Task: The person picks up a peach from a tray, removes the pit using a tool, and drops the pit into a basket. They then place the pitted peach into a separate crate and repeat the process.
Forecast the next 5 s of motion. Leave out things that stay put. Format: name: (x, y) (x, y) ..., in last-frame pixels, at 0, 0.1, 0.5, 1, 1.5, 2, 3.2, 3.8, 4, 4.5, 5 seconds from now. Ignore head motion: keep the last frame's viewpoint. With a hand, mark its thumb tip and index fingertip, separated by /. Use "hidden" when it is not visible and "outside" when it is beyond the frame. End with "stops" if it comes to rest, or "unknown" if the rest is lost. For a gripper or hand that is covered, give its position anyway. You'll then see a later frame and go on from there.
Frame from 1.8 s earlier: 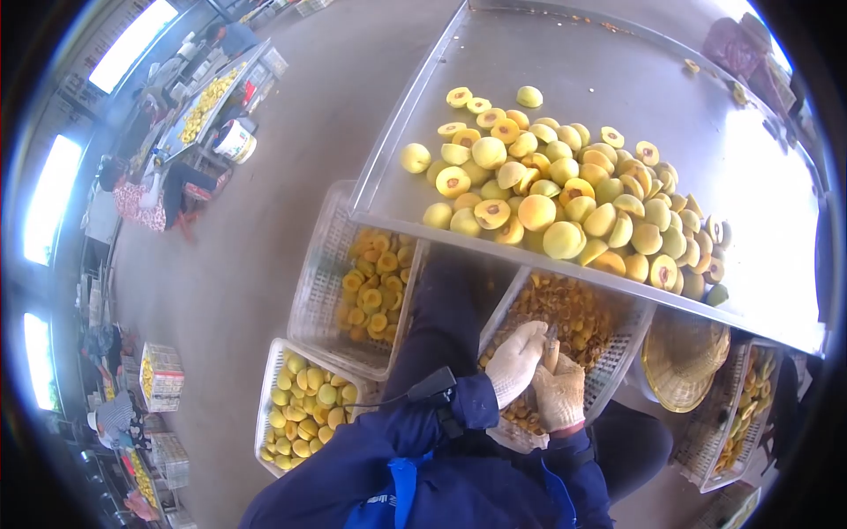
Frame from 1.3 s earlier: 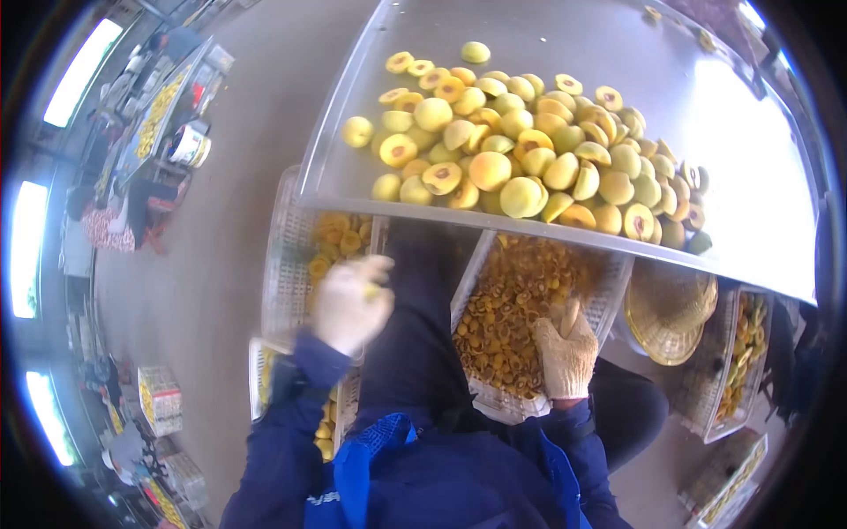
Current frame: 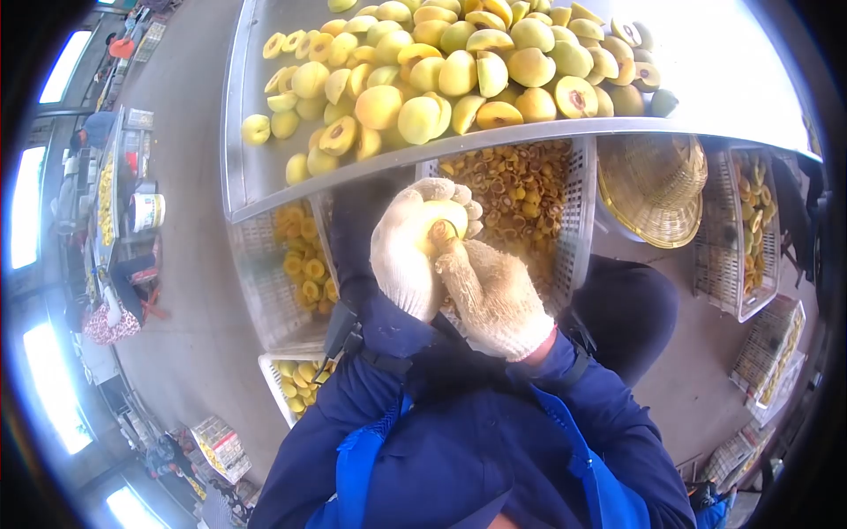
wooden-handled pitting tool: (445, 238) (445, 239) (440, 254) (518, 250) (468, 229) (444, 242) (456, 264) (506, 252) (486, 245) (463, 232) (459, 237)
yellow peach half: (442, 222) (443, 223) (445, 239) hidden hidden hidden hidden hidden hidden hidden hidden
yellow peach half: (298, 168) (298, 168) (298, 168) (298, 168) (282, 161) (430, 228) (459, 246) (391, 240) hidden hidden hidden
left hand: (402, 193)/(445, 188) (407, 195)/(447, 192) (426, 206)/(462, 219) (348, 216)/(354, 210) (280, 153)/(285, 132) (394, 197)/(420, 173) (446, 214)/(476, 204) (371, 208)/(393, 194) (281, 202)/(268, 183) (343, 141)/(319, 108) (343, 147)/(340, 123)
right hand: (437, 268)/(442, 274) (441, 264)/(441, 273) (449, 252)/(457, 308) (526, 234)/(502, 261) (472, 234)/(456, 281) (440, 265)/(438, 283) (469, 274)/(451, 312) (516, 250)/(483, 279) (494, 246)/(461, 286) (457, 242)/(445, 265) (455, 243)/(448, 265)

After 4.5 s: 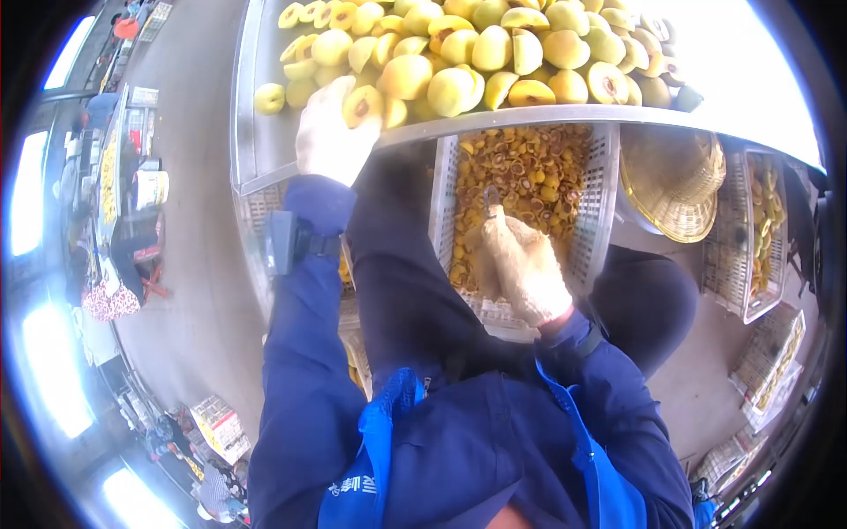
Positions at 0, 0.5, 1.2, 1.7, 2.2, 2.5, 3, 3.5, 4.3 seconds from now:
wooden-handled pitting tool: (495, 209) (492, 214) (470, 235) (469, 225) (471, 224) (474, 223) (481, 216) stops
yellow peach half: (363, 106) (364, 113) (426, 208) (458, 218) (464, 215) (468, 214) stops
left hand: (368, 110)/(344, 74) (366, 116)/(364, 92) (390, 176)/(431, 159) (423, 188)/(462, 177) (441, 186)/(458, 174) (451, 192)/(466, 175) (450, 188)/(464, 170) (473, 180)/(495, 188) (435, 158)/(485, 173)
right hand: (489, 220)/(473, 243) (488, 220)/(478, 243) (475, 249)/(465, 254) (472, 244)/(476, 234) (470, 255)/(465, 236) (474, 264)/(468, 239) (475, 252)/(470, 234) (481, 245)/(471, 252) (487, 230)/(476, 266)

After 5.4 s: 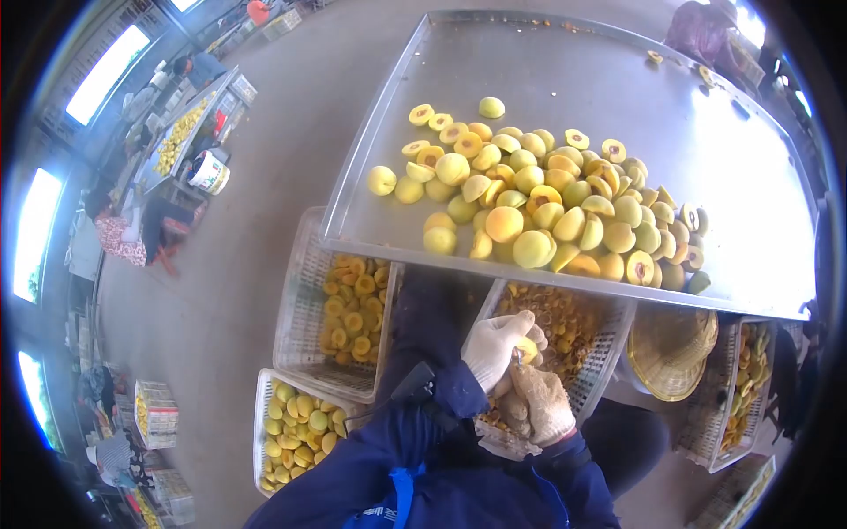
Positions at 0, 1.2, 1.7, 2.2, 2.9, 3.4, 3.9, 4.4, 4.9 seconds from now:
wooden-handled pitting tool: (517, 362) (514, 371) hidden hidden (544, 346) (514, 348) (514, 349) (510, 349) (518, 357)
yellow peach half: (525, 349) hidden (510, 348) (493, 332) hidden hidden hidden hidden hidden
yellow peach half: (439, 241) (439, 241) (439, 241) (439, 241) (441, 228) (505, 341) (500, 328) (506, 339) (505, 344)
left hand: (527, 317)/(534, 335) (525, 352)/(530, 365) (503, 308)/(520, 330) (479, 292)/(504, 308) (443, 226)/(432, 209) (506, 292)/(537, 314) (486, 290)/(520, 306) (496, 299)/(524, 321) (498, 300)/(523, 329)
right hand: (524, 364)/(504, 396) (524, 370)/(508, 406) (497, 380)/(498, 379) (511, 385)/(513, 396) (541, 354)/(519, 368) (509, 368)/(512, 357) (508, 369)/(509, 360) (509, 366)/(503, 360) (522, 366)/(504, 394)

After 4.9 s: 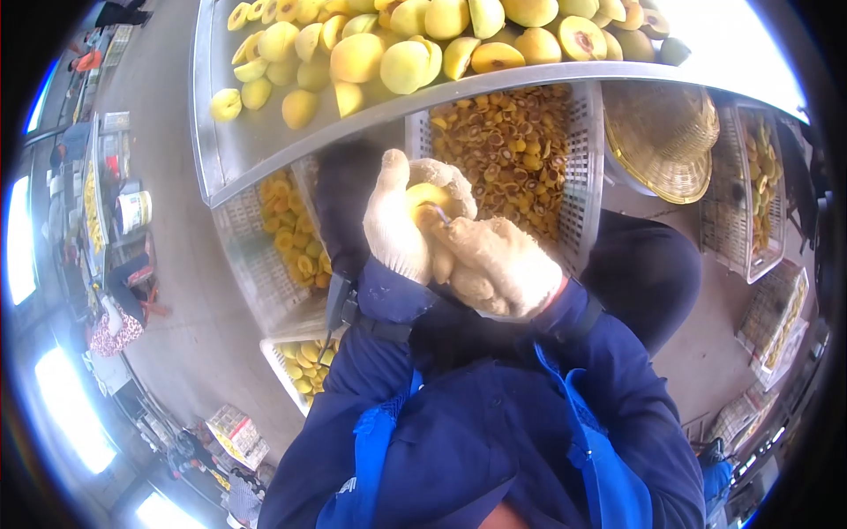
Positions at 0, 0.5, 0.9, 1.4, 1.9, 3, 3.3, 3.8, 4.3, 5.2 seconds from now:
wooden-handled pitting tool: (443, 220) (513, 189) (485, 184) (422, 217) (441, 199) (487, 190) (493, 186) (493, 183) (469, 176) (478, 169)
yellow peach half: (427, 205) (413, 192) hidden hidden hidden hidden hidden hidden hidden hidden
orange-yellow peach half: (299, 108) (299, 108) (299, 108) (342, 155) (434, 183) (389, 196) (420, 188) (428, 223) hidden hidden
pale yellow peach half: (226, 103) (226, 103) (226, 103) (226, 103) (226, 103) (226, 103) (226, 103) (226, 103) (217, 98) (416, 200)
left hand: (380, 156)/(436, 177) (359, 157)/(415, 158) (272, 140)/(245, 126) (277, 180)/(316, 109) (397, 171)/(416, 152) (352, 201)/(387, 140) (369, 192)/(410, 130) (436, 223)/(438, 174) (228, 86)/(225, 94) (375, 154)/(432, 176)
right hand: (454, 232)/(448, 279) (517, 188)/(484, 216) (495, 192)/(466, 228) (427, 234)/(421, 236) (437, 235)/(438, 221) (501, 192)/(468, 221) (507, 187)/(473, 216) (502, 190)/(472, 223) (471, 190)/(455, 217) (466, 211)/(464, 211)

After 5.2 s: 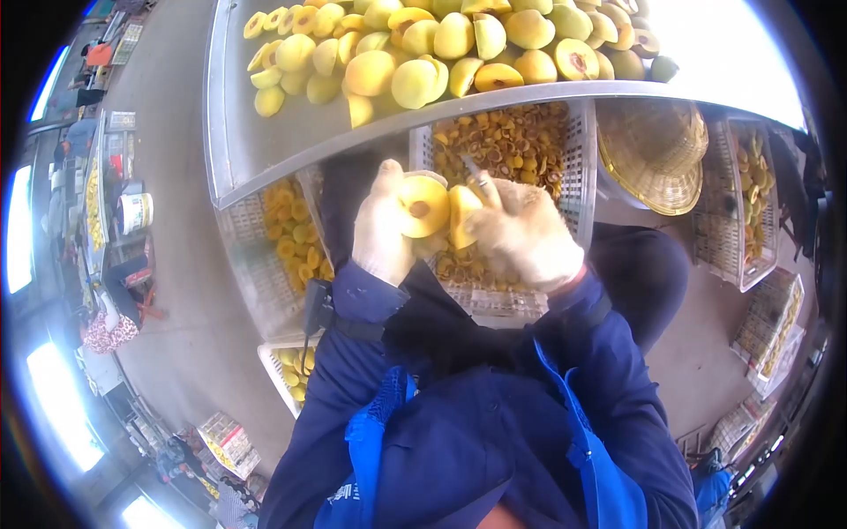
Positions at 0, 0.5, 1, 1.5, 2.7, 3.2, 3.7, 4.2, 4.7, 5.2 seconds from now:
wooden-handled pitting tool: (479, 177) (448, 163) (447, 195) (442, 207) (447, 210) (453, 209) (448, 218) (505, 199) (572, 167) (532, 165)
pale yellow peach half: (421, 206) (403, 182) (428, 182) (421, 196) (435, 201) (452, 198) (454, 197) (434, 190) (431, 209) hidden
left hand: (385, 162)/(437, 184) (358, 171)/(405, 141) (394, 159)/(436, 145) (379, 163)/(416, 129) (405, 182)/(444, 165) (434, 170)/(451, 167) (427, 160)/(453, 160) (420, 177)/(433, 152) (427, 194)/(435, 175) (346, 101)/(334, 82)
right hand: (468, 215)/(465, 216) (454, 181)/(441, 201) (443, 230)/(438, 215) (447, 250)/(434, 219) (448, 214)/(449, 262) (458, 216)/(453, 270) (456, 229)/(452, 270) (518, 193)/(484, 221) (579, 168)/(555, 174) (540, 163)/(502, 190)

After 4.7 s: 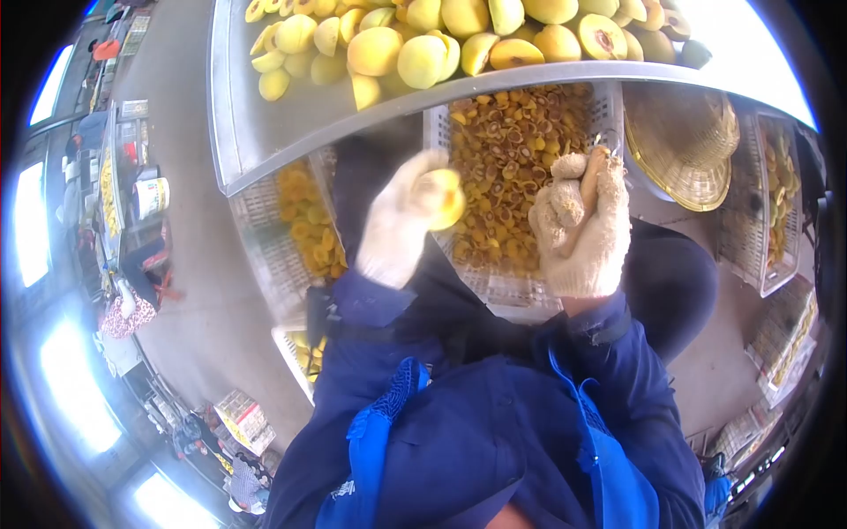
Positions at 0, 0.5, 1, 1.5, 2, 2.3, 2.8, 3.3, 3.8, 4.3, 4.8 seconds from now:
wooden-handled pitting tool: (598, 159) (553, 154) (449, 208) (452, 203) (455, 216) (450, 223) (527, 196) (489, 184) (433, 201) (450, 208) (454, 233)
yellow peach half: (365, 91) (352, 89) (441, 194) (439, 202) (439, 214) (443, 219) (441, 212) hidden hidden hidden hidden
greenish-yellow peach half: (327, 69) (327, 69) (327, 69) (327, 69) (327, 69) (327, 69) (327, 69) (324, 65) (404, 177) (450, 184) (449, 180)
left hand: (435, 183)/(447, 161) (350, 82)/(338, 62) (411, 153)/(445, 157) (418, 172)/(442, 153) (418, 185)/(447, 169) (446, 190)/(470, 185) (408, 161)/(461, 169) (347, 69)/(324, 44) (357, 158)/(418, 124) (414, 159)/(459, 148) (426, 136)/(471, 149)
right hand: (605, 159)/(578, 165) (562, 152)/(519, 182) (450, 235)/(448, 231) (454, 234)/(448, 229) (465, 222)/(458, 281) (461, 226)/(459, 284) (551, 177)/(520, 185) (512, 180)/(479, 221) (434, 229)/(437, 230) (444, 224)/(452, 232) (475, 257)/(462, 294)

